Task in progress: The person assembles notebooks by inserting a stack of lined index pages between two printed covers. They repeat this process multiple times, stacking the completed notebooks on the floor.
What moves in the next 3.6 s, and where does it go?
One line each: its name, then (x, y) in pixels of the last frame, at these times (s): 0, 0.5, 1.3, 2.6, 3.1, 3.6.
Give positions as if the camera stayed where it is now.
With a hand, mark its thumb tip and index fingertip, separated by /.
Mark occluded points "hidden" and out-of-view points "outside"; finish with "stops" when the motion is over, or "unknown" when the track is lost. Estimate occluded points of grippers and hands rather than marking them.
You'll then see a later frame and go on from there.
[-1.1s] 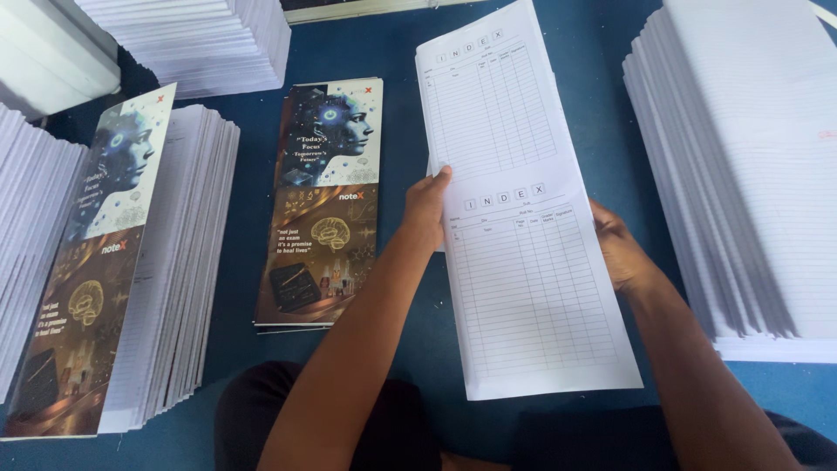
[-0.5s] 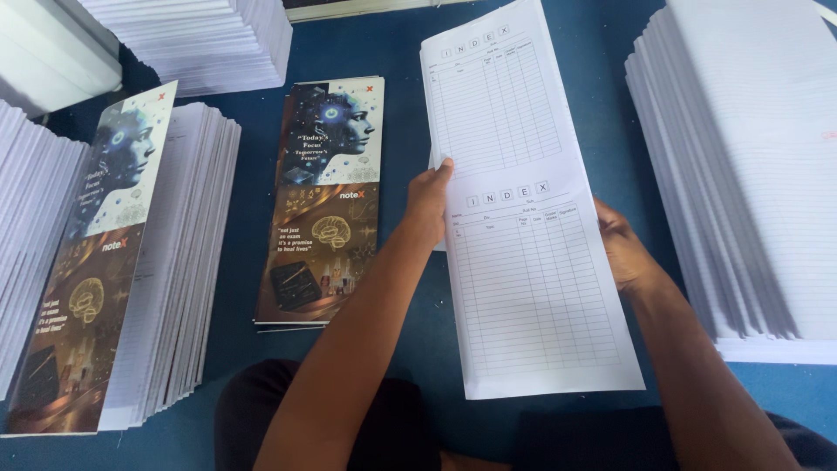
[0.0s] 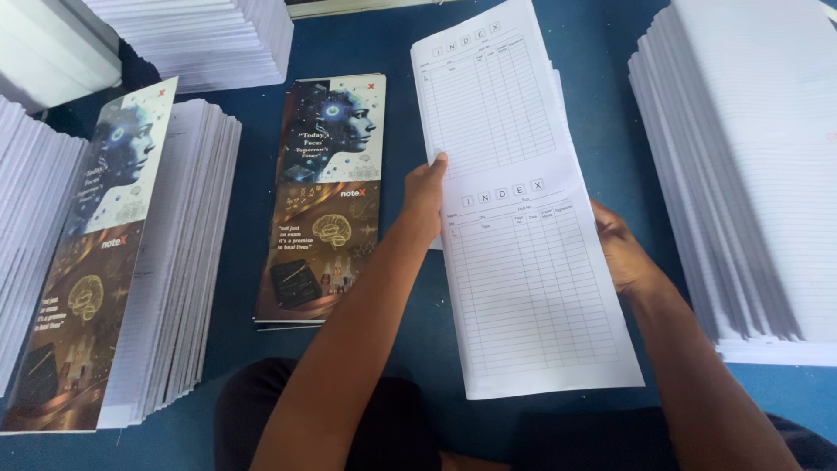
left hand: (443, 157)/(453, 167) (443, 154)/(455, 166) (429, 161)/(447, 168) (465, 169)/(476, 162) (483, 176)/(490, 164) (494, 181)/(492, 172)
right hand: (554, 220)/(554, 196) (555, 224)/(555, 198) (553, 228)/(549, 205) (580, 204)/(555, 207) (641, 194)/(570, 194) (559, 222)/(563, 202)

